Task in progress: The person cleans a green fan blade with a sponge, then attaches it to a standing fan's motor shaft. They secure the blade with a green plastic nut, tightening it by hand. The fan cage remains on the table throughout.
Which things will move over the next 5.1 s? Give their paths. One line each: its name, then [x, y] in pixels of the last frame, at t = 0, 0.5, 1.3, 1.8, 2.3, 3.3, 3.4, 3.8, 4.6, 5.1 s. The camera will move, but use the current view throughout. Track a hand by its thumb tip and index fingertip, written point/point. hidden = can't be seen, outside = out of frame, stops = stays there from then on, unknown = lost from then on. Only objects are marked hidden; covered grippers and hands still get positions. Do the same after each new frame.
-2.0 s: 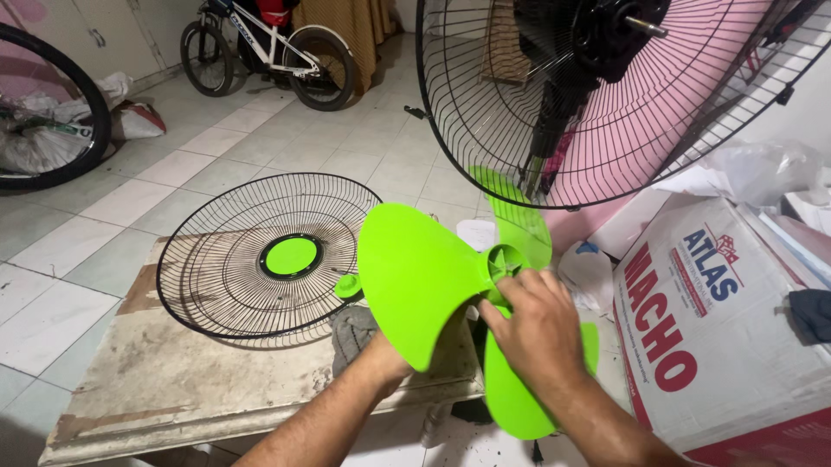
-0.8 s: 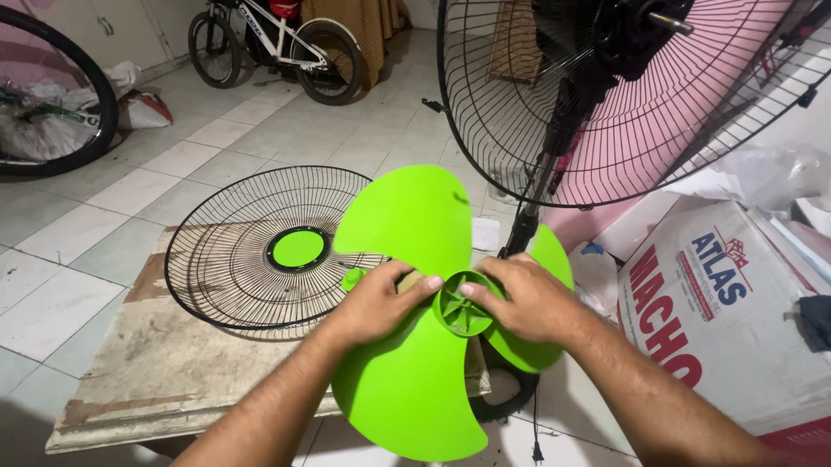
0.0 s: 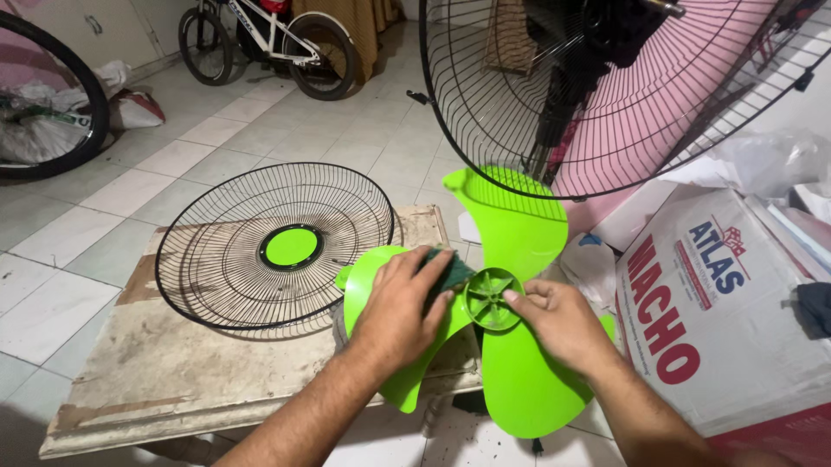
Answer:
green three-blade fan propeller: [492, 298] [548, 279] [529, 302] [517, 311] [536, 308] [523, 297] [529, 292] [562, 296] [591, 300] [581, 304]
green and yellow sponge: [448, 271] [464, 293] [451, 266] [429, 258] [433, 296] [424, 257] [437, 265] [398, 268] [438, 329] [455, 327]
left hand: [448, 297]/[446, 247] [452, 321]/[463, 270] [443, 299]/[446, 250] [428, 294]/[421, 246] [429, 326]/[436, 273] [424, 283]/[421, 233] [432, 297]/[433, 245] [396, 291]/[387, 244] [439, 346]/[430, 313] [446, 351]/[438, 329]
right hand: [511, 298]/[509, 304] [566, 283]/[561, 292] [546, 305]/[542, 309] [535, 314]/[544, 313] [553, 312]/[553, 316] [539, 300]/[535, 304] [543, 299]/[540, 302] [575, 311]/[570, 313] [599, 317]/[591, 315] [593, 323]/[583, 323]

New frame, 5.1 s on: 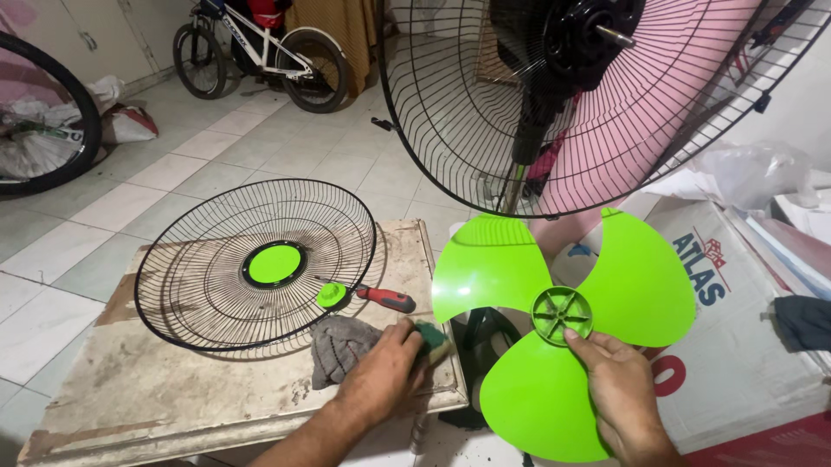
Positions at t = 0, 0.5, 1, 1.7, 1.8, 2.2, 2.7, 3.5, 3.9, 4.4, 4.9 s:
green three-blade fan propeller: [561, 315] [554, 319] [547, 313] [531, 311] [542, 301] [544, 224] [543, 174] [532, 165] [535, 131] [626, 197] [647, 154]
green and yellow sponge: [430, 342] [424, 347] hidden hidden hidden [504, 347] stops
left hand: [427, 364]/[419, 342] [432, 382]/[410, 334] [450, 337]/[453, 294] [500, 318]/[505, 275] [503, 312]/[506, 289] [536, 253]/[506, 221] [543, 197]/[496, 181] [519, 177]/[505, 175] [521, 145]/[503, 140] [558, 230]/[554, 205] [560, 47]/[590, 53]
right hand: [572, 334]/[564, 333] [566, 336]/[555, 339] [564, 321]/[547, 339] [544, 294]/[533, 329] [554, 275]/[546, 311] [644, 178]/[587, 220] [719, 156]/[692, 142] [622, 209]/[636, 186] [616, 201]/[605, 190] [621, 229]/[615, 189] [648, 189]/[636, 145]

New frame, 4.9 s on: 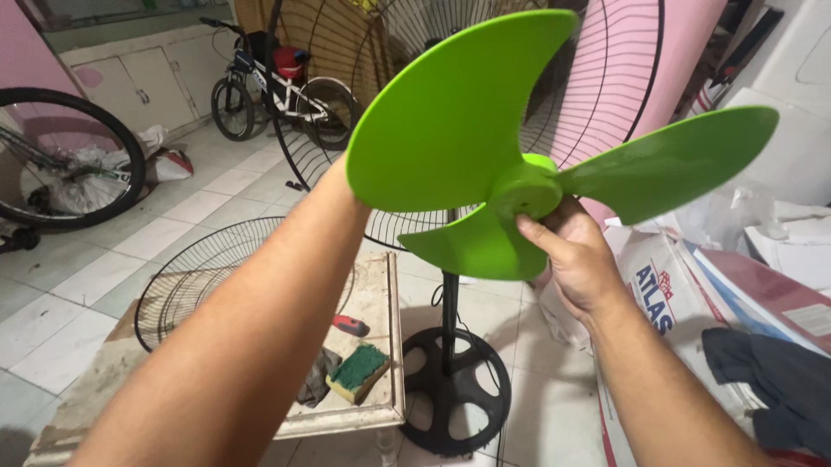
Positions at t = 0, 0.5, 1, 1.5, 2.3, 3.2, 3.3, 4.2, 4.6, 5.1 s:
green three-blade fan propeller: [526, 192] [544, 199] [556, 193] [557, 194] [494, 165] [477, 154] [476, 145] [480, 113] [471, 112] [470, 114]
left hand: [441, 108]/[471, 111] [445, 96]/[466, 110] [445, 83]/[459, 100] [453, 95]/[465, 113] [460, 192]/[472, 174] [457, 169]/[467, 162] [456, 161]/[464, 152] [466, 129]/[470, 127] [453, 125]/[458, 122] [448, 128]/[454, 124]
right hand: [523, 222]/[522, 184] [540, 228]/[538, 190] [551, 221]/[549, 185] [551, 224]/[543, 191] [497, 194]/[492, 162] [486, 182]/[487, 149] [486, 175]/[488, 144] [488, 135]/[489, 120] [480, 131]/[484, 119] [477, 129]/[483, 114]

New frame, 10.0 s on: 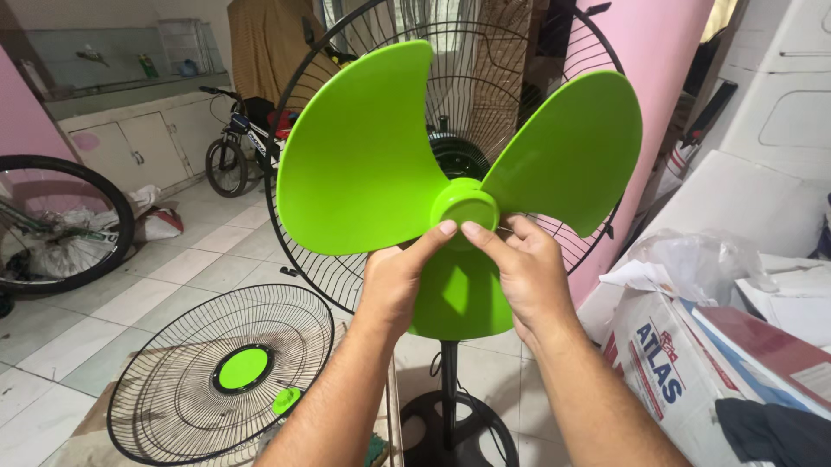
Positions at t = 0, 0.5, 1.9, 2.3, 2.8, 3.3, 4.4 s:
left hand: [445, 228]/[453, 220] [443, 229]/[448, 222] [445, 236]/[453, 225] [448, 231]/[453, 223] [450, 228]/[455, 220] [445, 223]/[450, 215] [278, 140]/[268, 130]

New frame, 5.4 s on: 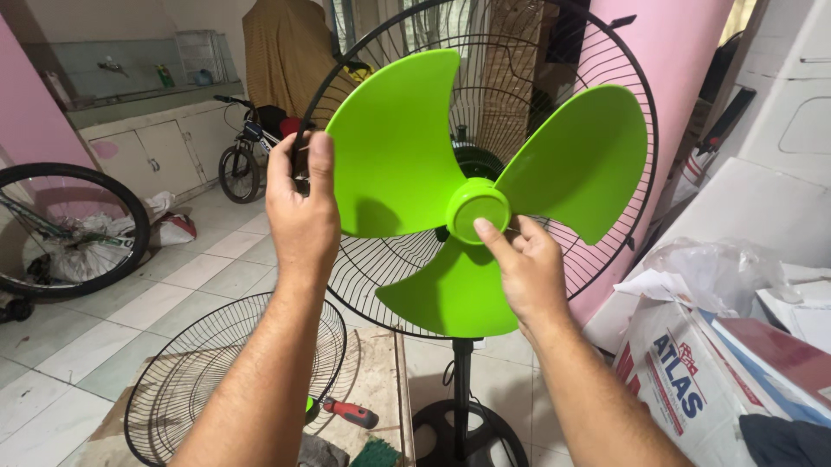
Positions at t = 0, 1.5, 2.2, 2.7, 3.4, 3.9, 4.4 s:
left hand: [324, 144]/[315, 141] [353, 145]/[306, 140] [381, 184]/[334, 143] [473, 242]/[476, 218] [466, 239]/[480, 186] [458, 237]/[479, 182] [397, 237]/[382, 236]
right hand: [481, 226]/[482, 214] [489, 229]/[474, 223] [484, 233]/[484, 231] [488, 238]/[502, 229] [476, 234]/[488, 234] [471, 227]/[486, 232] [466, 220]/[481, 234]

